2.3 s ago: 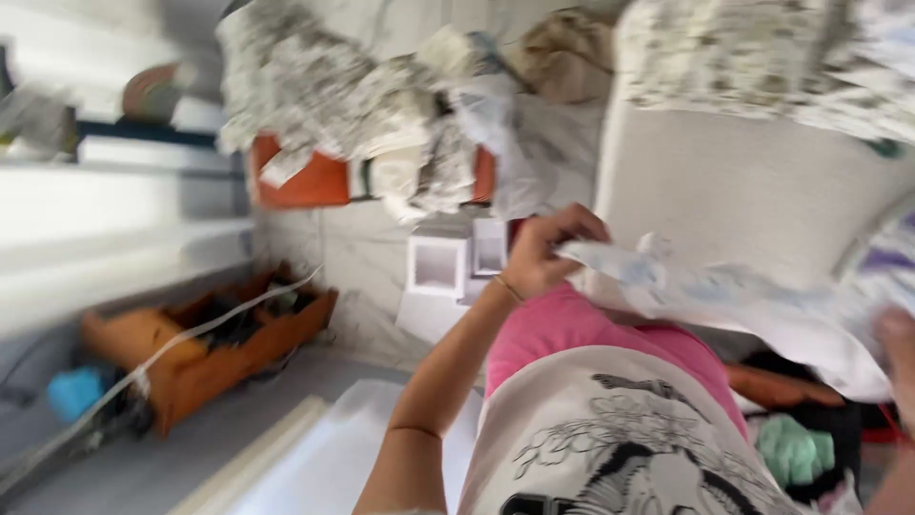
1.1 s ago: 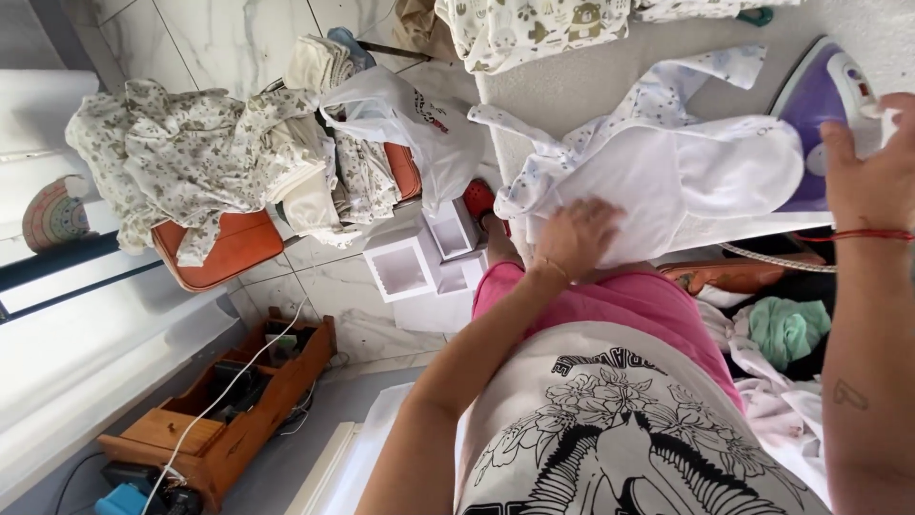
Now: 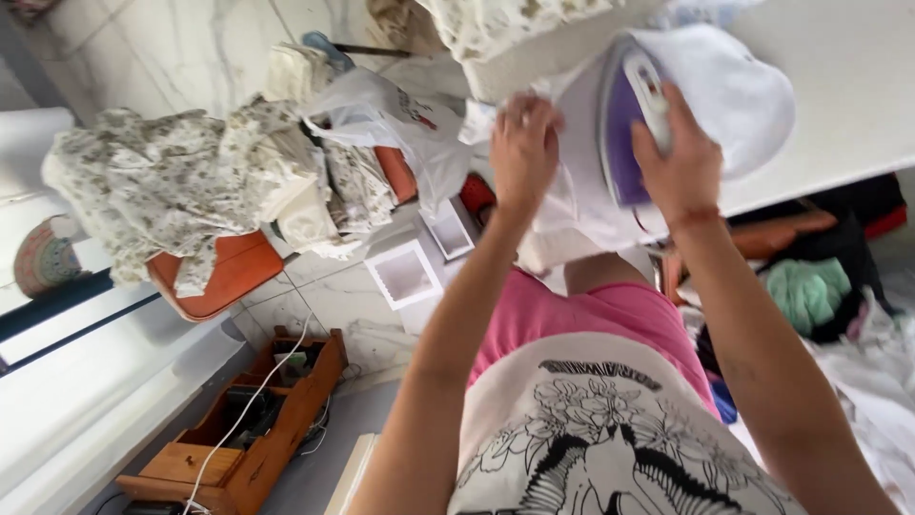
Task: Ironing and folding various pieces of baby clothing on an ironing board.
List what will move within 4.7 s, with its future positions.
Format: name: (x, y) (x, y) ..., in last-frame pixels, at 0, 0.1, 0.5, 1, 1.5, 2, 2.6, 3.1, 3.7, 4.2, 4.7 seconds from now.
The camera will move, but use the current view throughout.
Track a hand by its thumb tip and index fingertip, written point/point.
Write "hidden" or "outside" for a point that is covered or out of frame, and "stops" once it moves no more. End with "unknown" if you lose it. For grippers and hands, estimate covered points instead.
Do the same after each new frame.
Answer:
white baby top with blue cloud print: (608, 136) (607, 147) (592, 148) (591, 145) (604, 150) (588, 151) (642, 144) (654, 136) (642, 144) (639, 146) (620, 140)
purple and white iron: (633, 126) (648, 172) (642, 142) (589, 172) (657, 157) (612, 167) (732, 209) (869, 138) (891, 130) (891, 130) (823, 164)
left hand: (546, 124)/(552, 123) (536, 162)/(527, 149) (517, 196)/(503, 204) (481, 206)/(484, 216) (490, 206)/(492, 217) (486, 200)/(484, 225) (532, 185)/(521, 222) (702, 233)/(693, 170) (613, 108)/(617, 77) (598, 80)/(599, 76) (568, 125)/(576, 112)
right hand: (640, 128)/(668, 83) (650, 178)/(671, 137) (641, 150)/(655, 104) (579, 176)/(593, 133) (642, 161)/(670, 124) (605, 170)/(624, 126) (742, 217)/(766, 179) (907, 118)/(906, 128) (672, 128)/(674, 122) (754, 106)/(757, 103) (846, 170)/(849, 203)

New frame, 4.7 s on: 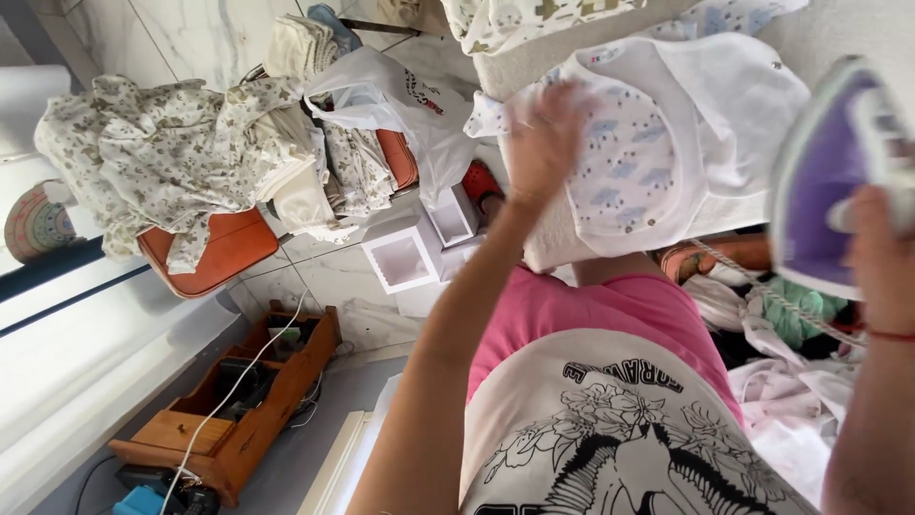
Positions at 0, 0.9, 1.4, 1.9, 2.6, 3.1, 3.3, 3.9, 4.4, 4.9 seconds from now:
white baby top with blue cloud print: (636, 140) (646, 97) (620, 143) (657, 145) (659, 141) (616, 143) (622, 148) (654, 146) (642, 135) (674, 124)
purple and white iron: (844, 179) (595, 125) (665, 145) (725, 182) outside stops
left hand: (583, 121)/(592, 108) (521, 73)/(506, 87) (528, 77)/(512, 86) (547, 95)/(547, 85) (538, 183)/(527, 170) (482, 185)/(502, 147) (539, 166)/(551, 152) (670, 35)/(640, 53) (588, 61)/(582, 56) (642, 95)/(619, 54)
right hand: (866, 187)/(865, 222) (596, 134)/(610, 91) (668, 153)/(684, 108) (755, 193)/(767, 147) (871, 96)/(886, 66) (620, 207)/(640, 198) (659, 193)/(669, 186) (732, 119)/(725, 124) outside (719, 51)/(725, 43)

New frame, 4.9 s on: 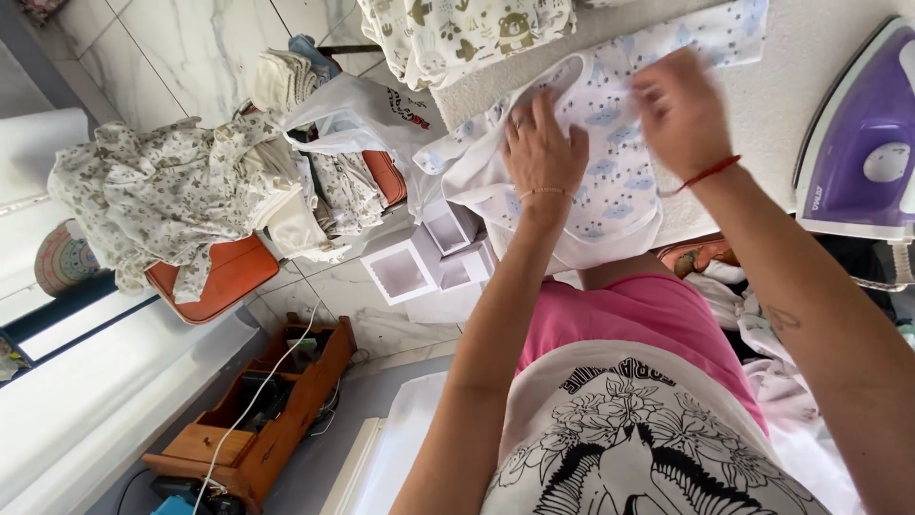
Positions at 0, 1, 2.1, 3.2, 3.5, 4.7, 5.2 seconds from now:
white baby top with blue cloud print: (600, 157) (581, 165) (518, 165) (583, 151) (566, 162) (562, 163) (579, 168)
purple and white iron: (865, 140) (875, 142) (576, 158) (802, 183) (658, 203) (623, 233) (763, 201)
left hand: (569, 131)/(543, 94) (653, 259)/(653, 203) (497, 230)/(508, 224) (650, 229)/(657, 166) (573, 256)/(585, 260) (480, 241)/(500, 244) (556, 271)/(571, 268)
right hand: (632, 88)/(635, 81) (892, 162)/outside (572, 175)/(601, 120) (803, 201)/(871, 142) (655, 225)/(676, 174) (630, 264)/(595, 227) (768, 196)/(785, 143)

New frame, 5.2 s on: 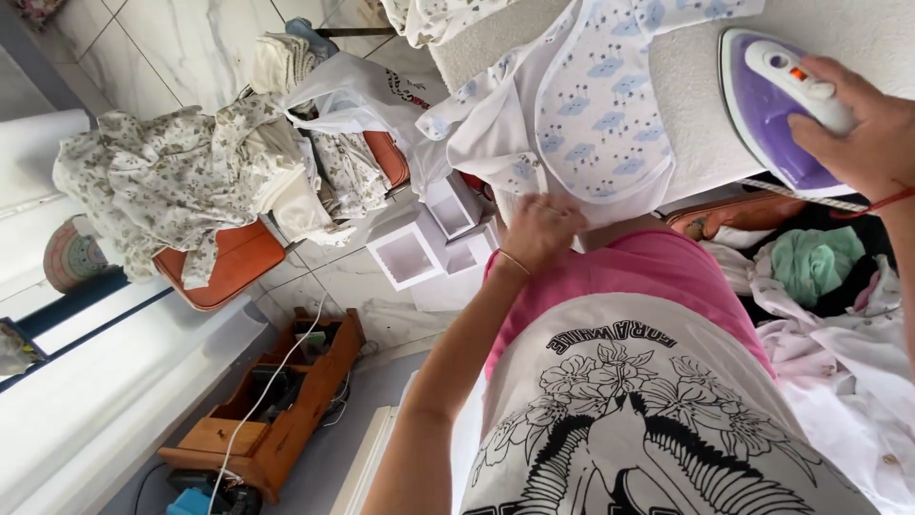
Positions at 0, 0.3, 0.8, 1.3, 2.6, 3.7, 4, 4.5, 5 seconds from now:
white baby top with blue cloud print: (589, 114) (591, 116) (584, 110) (596, 109) (620, 132) (630, 103) (605, 106) (606, 110) (588, 115)
purple and white iron: (789, 114) (790, 90) (790, 90) (790, 90) (790, 90) (870, 69) (847, 78) stops
left hand: (569, 225)/(584, 220) (603, 232)/(606, 220) (511, 157)/(496, 156) (588, 199)/(590, 169) (635, 63)/(619, 66) (660, 55)/(642, 49) (624, 47)/(639, 1) (548, 77)/(511, 56) (594, 230)/(586, 198)
right hand: (790, 121)/(807, 62) (671, 192)/(672, 176) (558, 185)/(571, 163) (767, 132)/(768, 111) (653, 61)/(642, 59) (906, 23)/(896, 97) (786, 37)/(805, 18) (649, 125)/(642, 80) (631, 221)/(626, 214)

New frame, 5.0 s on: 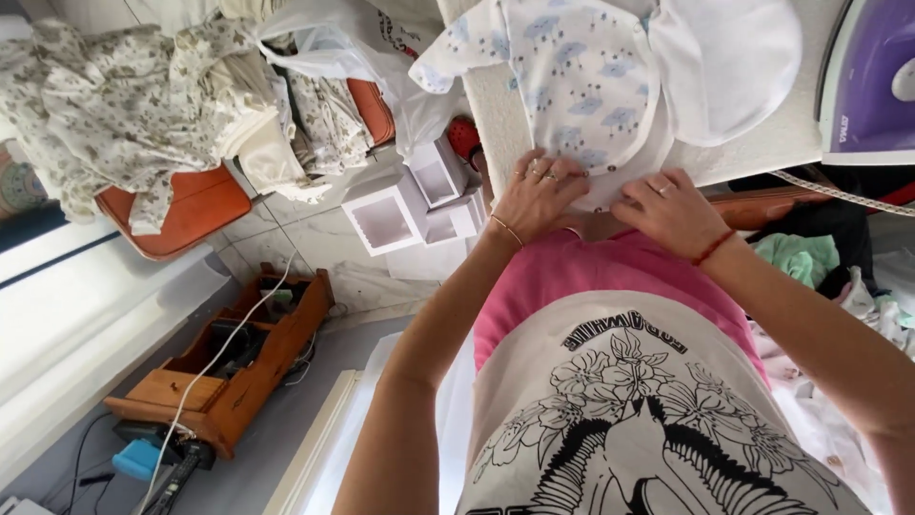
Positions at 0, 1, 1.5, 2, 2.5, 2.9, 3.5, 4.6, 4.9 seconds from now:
white baby top with blue cloud print: (600, 93) (598, 98) (596, 76) (592, 86) (596, 93) (595, 79) (599, 62) (589, 64) (593, 57)
left hand: (590, 219)/(586, 184) (585, 188)/(568, 188) (585, 188)/(568, 188) (587, 190)/(570, 189) (589, 187)/(571, 187) (589, 190)/(571, 189) (580, 196)/(565, 188) (507, 106)/(510, 86) (519, 92)/(525, 84)
right hand: (628, 213)/(625, 206) (610, 166)/(621, 164) (615, 163)/(624, 161) (616, 165)/(626, 159) (618, 166)/(627, 165) (618, 171)/(621, 161) (594, 167)/(595, 171) (603, 85)/(594, 86) (553, 103)/(552, 96)

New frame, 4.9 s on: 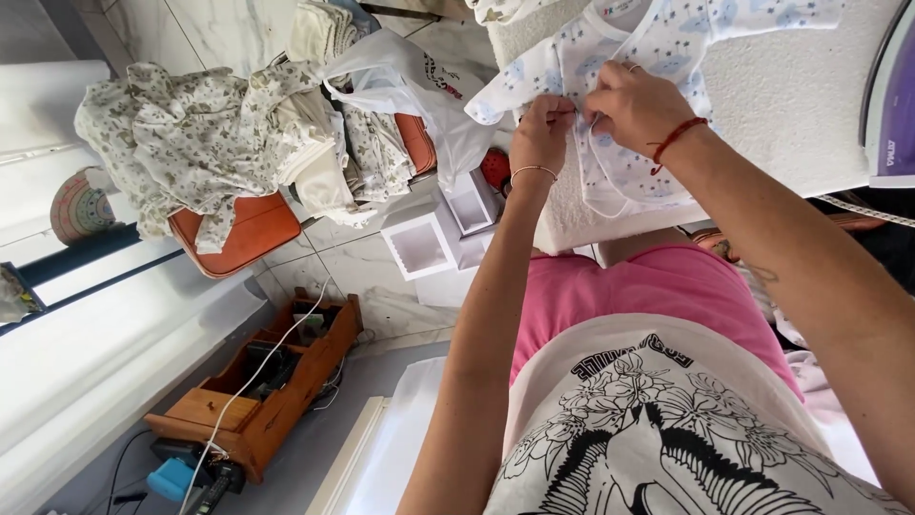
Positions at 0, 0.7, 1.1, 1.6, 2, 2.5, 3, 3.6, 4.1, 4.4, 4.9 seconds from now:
white baby top with blue cloud print: (636, 86) (647, 94) (649, 83) (648, 100) (662, 91) (645, 113) (649, 113) (643, 109) stops
left hand: (565, 118)/(571, 111) (560, 125)/(559, 114) (487, 101)/(475, 109) (464, 90)/(462, 100) (442, 191)/(440, 202) (620, 234)/(682, 211) (609, 194)/(628, 173) (654, 258)/(635, 241) (616, 247)/(627, 234) (644, 230)/(641, 172) (611, 175)/(646, 172)
right hand: (597, 128)/(597, 122) (584, 107)/(585, 104) (579, 107)/(584, 96) outside unknown

